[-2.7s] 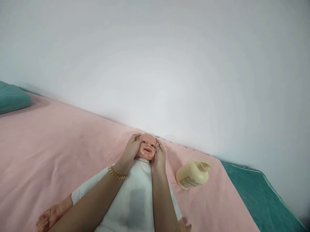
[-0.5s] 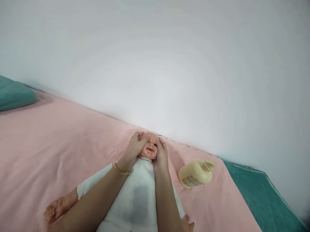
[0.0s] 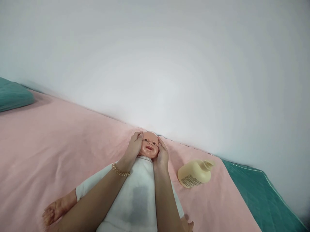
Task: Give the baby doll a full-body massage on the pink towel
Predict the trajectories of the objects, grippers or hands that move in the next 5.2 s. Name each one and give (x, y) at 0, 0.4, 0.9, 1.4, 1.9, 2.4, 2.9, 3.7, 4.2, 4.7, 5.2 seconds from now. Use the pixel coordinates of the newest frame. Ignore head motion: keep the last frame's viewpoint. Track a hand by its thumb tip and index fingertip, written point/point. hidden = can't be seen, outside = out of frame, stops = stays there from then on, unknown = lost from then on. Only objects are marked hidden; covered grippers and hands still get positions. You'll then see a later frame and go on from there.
baby doll in white outfit: (139, 196) (139, 196) (139, 196) (138, 196) (138, 197) (138, 196) (138, 196) (139, 196) (137, 198) (134, 200) (134, 201)
left hand: (145, 133)/(145, 134) (150, 138)/(143, 134) (146, 135)/(145, 134) (147, 133)/(144, 133) (148, 137)/(143, 133) (143, 134)/(145, 133) (150, 136)/(144, 133) (147, 134)/(145, 134) unknown

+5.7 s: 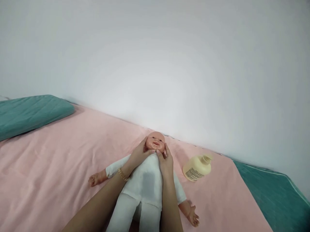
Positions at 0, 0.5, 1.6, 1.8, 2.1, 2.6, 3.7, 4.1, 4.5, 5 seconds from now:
left hand: (155, 149)/(153, 137) (153, 146)/(149, 136) (149, 141)/(150, 136) (153, 145)/(150, 136) (154, 148)/(150, 136) (150, 142)/(150, 135) (152, 144)/(150, 135) (148, 140)/(150, 135) (153, 143)/(151, 136) (153, 145)/(151, 135)
right hand: (158, 149)/(166, 143) (157, 148)/(166, 142) (164, 147)/(166, 142) (159, 147)/(166, 141) (158, 148)/(165, 141) (163, 147)/(166, 142) (161, 146)/(166, 141) (165, 146)/(165, 141) (159, 146)/(165, 141) (159, 147)/(166, 141)

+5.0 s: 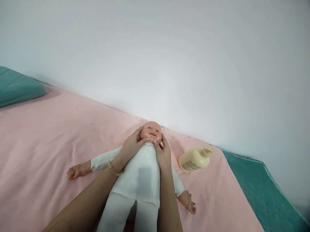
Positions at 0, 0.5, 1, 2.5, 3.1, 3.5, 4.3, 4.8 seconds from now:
right hand: (155, 139)/(162, 132) (162, 137)/(161, 132) (158, 137)/(161, 132) (156, 137)/(161, 132) (157, 138)/(162, 132) (160, 137)/(162, 132) (154, 138)/(161, 132) (156, 138)/(161, 132)

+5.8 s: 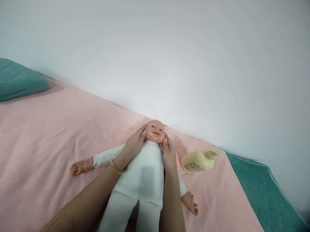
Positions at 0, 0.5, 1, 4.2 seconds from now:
baby doll in white outfit: (144, 180) (144, 180) (144, 180) (133, 198)
left hand: (146, 129)/(146, 124) (153, 136)/(151, 125) (150, 134)/(147, 123) (165, 199)/(167, 163)
right hand: (165, 137)/(164, 132) (158, 137)/(165, 131) (162, 137)/(165, 131) (166, 181)/(146, 150)

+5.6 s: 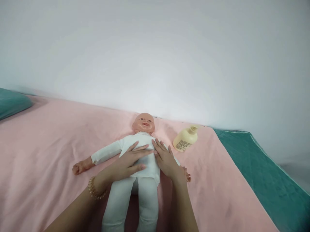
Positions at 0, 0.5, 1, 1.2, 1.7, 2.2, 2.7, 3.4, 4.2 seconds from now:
left hand: (148, 164)/(155, 153) (131, 141)/(134, 133) (125, 145)/(133, 134) (125, 144)/(133, 134) (127, 146)/(138, 137) (151, 166)/(158, 165) (130, 141)/(134, 134) (122, 142)/(128, 136) (149, 168)/(155, 160)
right hand: (155, 150)/(152, 140) (157, 150)/(152, 140) (133, 162)/(123, 156) (137, 152)/(137, 140) (149, 150)/(154, 139) (157, 150)/(155, 140) (154, 152)/(152, 141) (143, 151)/(149, 138) (156, 150)/(154, 140)

